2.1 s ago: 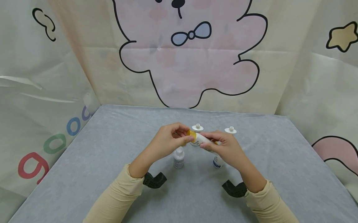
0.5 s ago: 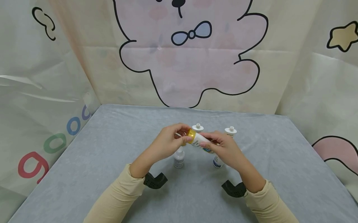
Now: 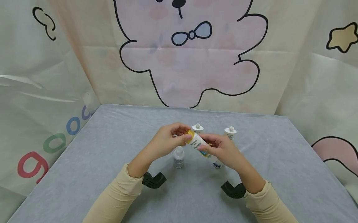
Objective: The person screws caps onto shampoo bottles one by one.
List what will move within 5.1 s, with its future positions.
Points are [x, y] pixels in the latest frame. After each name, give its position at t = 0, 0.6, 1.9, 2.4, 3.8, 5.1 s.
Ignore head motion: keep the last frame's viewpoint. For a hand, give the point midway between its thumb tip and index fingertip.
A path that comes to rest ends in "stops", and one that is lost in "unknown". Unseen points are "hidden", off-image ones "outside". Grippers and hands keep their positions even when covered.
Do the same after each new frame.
white shampoo bottle: [202, 146] [204, 144] [205, 143] [205, 143] [207, 145] [166, 130]
yellow bottle cap: [190, 136] [191, 134] [193, 132] [192, 133] [195, 130] [165, 117]
left hand: [194, 135] [195, 134] [196, 133] [195, 133] [197, 131] [166, 120]
right hand: [199, 143] [202, 142] [203, 141] [203, 141] [205, 138] [171, 121]

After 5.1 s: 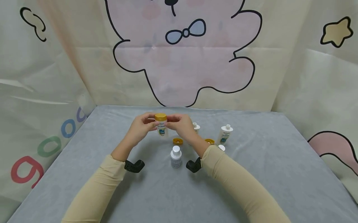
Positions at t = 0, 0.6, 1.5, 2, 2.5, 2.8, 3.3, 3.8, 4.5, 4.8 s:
white shampoo bottle: [196, 130] [196, 130] [196, 130] [196, 130] [195, 133] [194, 133] [201, 126] [207, 131] [206, 133] [204, 135]
yellow bottle cap: [178, 142] [178, 142] [178, 142] [178, 142] [178, 141] [179, 143] [181, 129] [182, 127] stops
left hand: [161, 119] [160, 123] [182, 135] [183, 138] [182, 140] [183, 142] [185, 129] stops
right hand: [166, 121] [163, 126] [200, 121] [198, 128] [197, 129] [197, 129] [203, 123] [208, 126] [201, 134] [198, 136]

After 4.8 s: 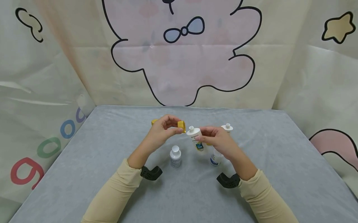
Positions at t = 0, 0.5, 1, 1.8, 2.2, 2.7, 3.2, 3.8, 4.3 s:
white shampoo bottle: [197, 140] [198, 142] [199, 143] [201, 146] stops
yellow bottle cap: [182, 126] [185, 128] [186, 131] [188, 134] [188, 133] [187, 135] stops
left hand: [184, 127] [187, 128] [189, 131] [191, 134] [189, 126] [190, 133] [190, 130] [189, 135] [189, 134]

